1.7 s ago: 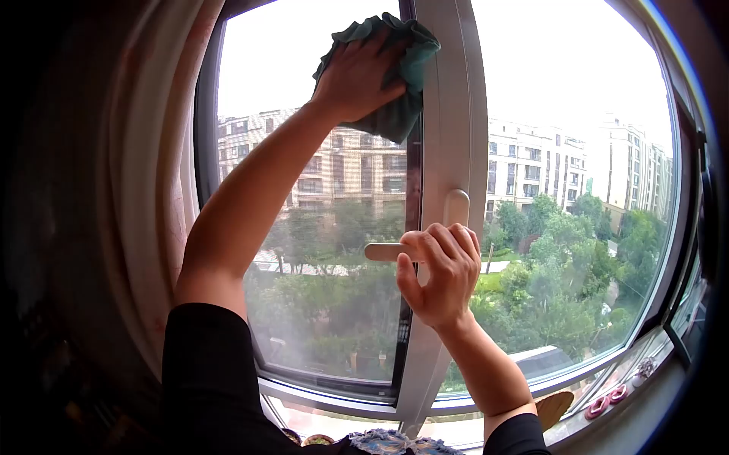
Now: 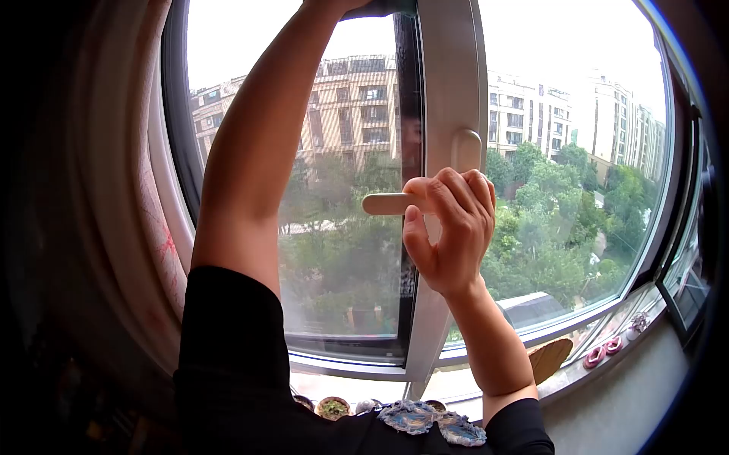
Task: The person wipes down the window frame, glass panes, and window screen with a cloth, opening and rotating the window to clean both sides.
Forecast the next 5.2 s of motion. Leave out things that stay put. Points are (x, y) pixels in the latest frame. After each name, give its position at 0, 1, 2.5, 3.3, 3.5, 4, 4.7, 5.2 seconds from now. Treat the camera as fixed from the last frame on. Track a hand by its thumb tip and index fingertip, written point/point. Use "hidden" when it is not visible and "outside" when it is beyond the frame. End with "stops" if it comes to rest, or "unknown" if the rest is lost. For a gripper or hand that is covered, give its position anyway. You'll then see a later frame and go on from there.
teal cleaning cloth: hidden hidden (326, 351) (315, 353) (323, 359) (412, 384) (410, 381) (408, 379)
glass window sash with handle: hidden hidden (337, 317) (352, 327) (351, 326) (352, 325) (345, 322) (341, 321)

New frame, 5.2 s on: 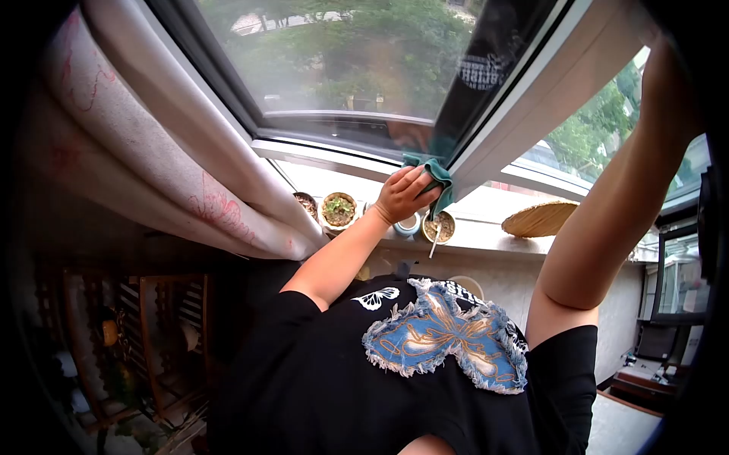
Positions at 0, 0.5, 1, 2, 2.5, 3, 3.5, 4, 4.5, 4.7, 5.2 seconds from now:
teal cleaning cloth: (431, 177) (267, 136) (299, 107) hidden hidden hidden (453, 154) (366, 165) (298, 144) (370, 168) (439, 202)
glass window sash with handle: (364, 57) (368, 41) outside hidden hidden outside (386, 66) (373, 78) (392, 82) stops
left hand: (430, 190)/(438, 185) (270, 137)/(260, 130) (253, 115)/(275, 75) unknown

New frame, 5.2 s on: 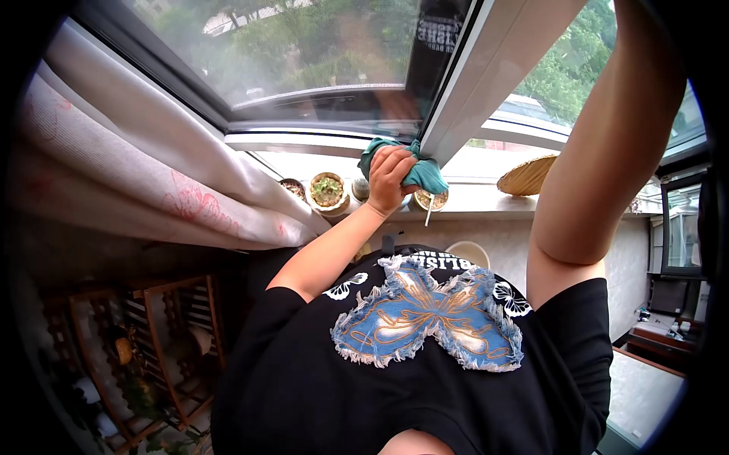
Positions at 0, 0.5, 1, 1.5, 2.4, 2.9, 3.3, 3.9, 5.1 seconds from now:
teal cleaning cloth: (410, 166) (372, 182) (400, 196) (463, 250) (500, 212) (465, 203) (457, 241) (438, 189) outside
glass window sash with handle: (313, 51) (299, 51) (301, 71) (301, 71) (301, 71) (301, 71) (301, 71) (211, 11) (167, 44)
left hand: (427, 188)/(414, 159) (331, 153)/(374, 144) (381, 176)/(412, 169) (439, 220)/(438, 193) (485, 249)/(495, 239) (487, 242)/(487, 235) (464, 205)/(478, 169) outside outside

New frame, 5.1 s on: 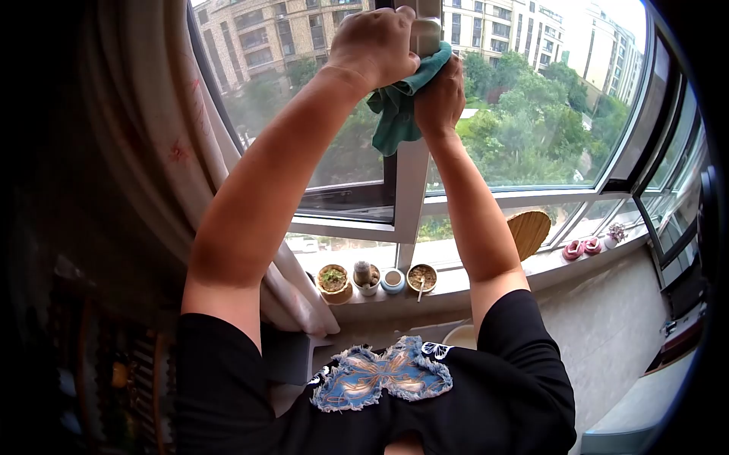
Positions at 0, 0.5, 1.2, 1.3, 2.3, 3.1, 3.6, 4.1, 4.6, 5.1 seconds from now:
teal cleaning cloth: (404, 100) (432, 100) (417, 227) (422, 209) outside hidden hidden hidden outside (427, 161)
glass window sash with handle: (308, 102) (340, 125) (364, 115) (363, 111) (298, 2) outside outside (342, 11) (425, 140) (292, 226)
left hand: (410, 54)/(408, 25) (411, 52)/(401, 22) (414, 55)/(401, 20) (415, 54)/(405, 21) (432, 58)/(420, 24) (436, 39)/(428, 26) (428, 43)/(413, 31) (436, 47)/(437, 11) (419, 49)/outside unknown
right hand: (423, 71)/(441, 56) (420, 91)/(441, 69) (402, 224)/(417, 203) (404, 204)/(427, 181) unknown

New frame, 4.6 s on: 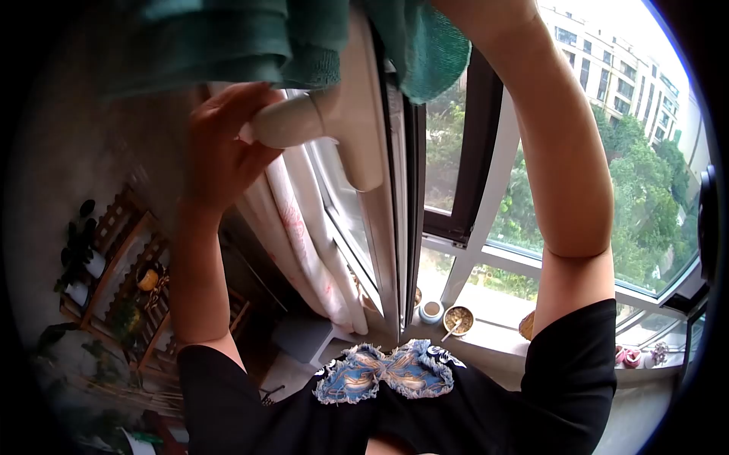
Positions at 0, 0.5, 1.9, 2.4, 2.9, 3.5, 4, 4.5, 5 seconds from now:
teal cleaning cloth: (330, 40) (436, 199) (438, 321) (440, 321) (436, 323) (347, 343) (300, 341) (256, 336) (240, 329)
glass window sash with handle: (347, 182) (283, 211) (405, 176) (410, 171) (406, 150) (299, 106) (210, 130) (177, 130) (177, 175)
white curtain with pink flowers: (290, 233) hidden (259, 236) (238, 225) (226, 200) (215, 158) (219, 273) (211, 158) (211, 158)
left hand: (299, 134)/(285, 98) (185, 171)/(158, 129) (259, 206)/(269, 181) (220, 186)/(218, 188) (221, 190)/(218, 189) (230, 205)/(224, 198) (218, 227)/(219, 220) (177, 280)/(179, 269) (179, 324)/(147, 305)

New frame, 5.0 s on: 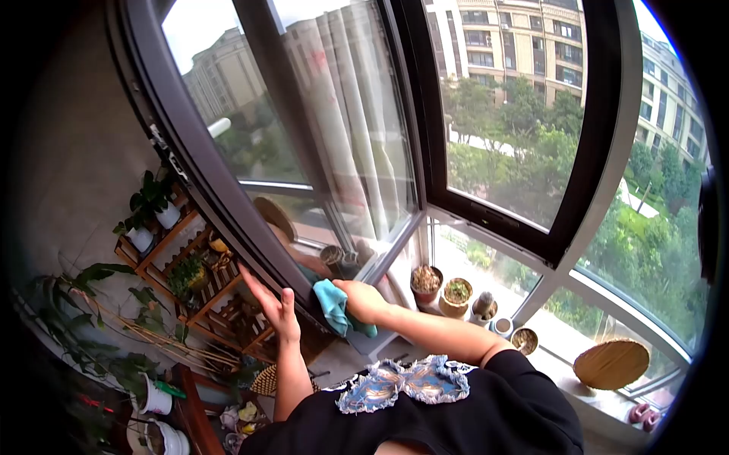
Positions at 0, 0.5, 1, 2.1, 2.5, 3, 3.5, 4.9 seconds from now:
teal cleaning cloth: (336, 307) (455, 300) (443, 298) (419, 210) (409, 242) (361, 323) (343, 309) hidden
glass window sash with handle: (308, 136) (322, 192) (326, 206) (306, 225) (323, 235) (333, 256) (315, 142) (280, 73)
left hand: (286, 290)/(244, 263) (287, 274)/(246, 269) (286, 276)/(247, 272) (269, 299)/(250, 295) (286, 293)/(251, 289) (299, 279)/(255, 269) (278, 304)/(262, 278) (289, 292)/(271, 270)
right hand: (342, 296)/(337, 289) (463, 286)/(446, 288) (452, 290)/(441, 288) (414, 210)/(417, 203) (403, 243)/(405, 237) (351, 321)/(356, 316) (331, 317)/(337, 294) unknown

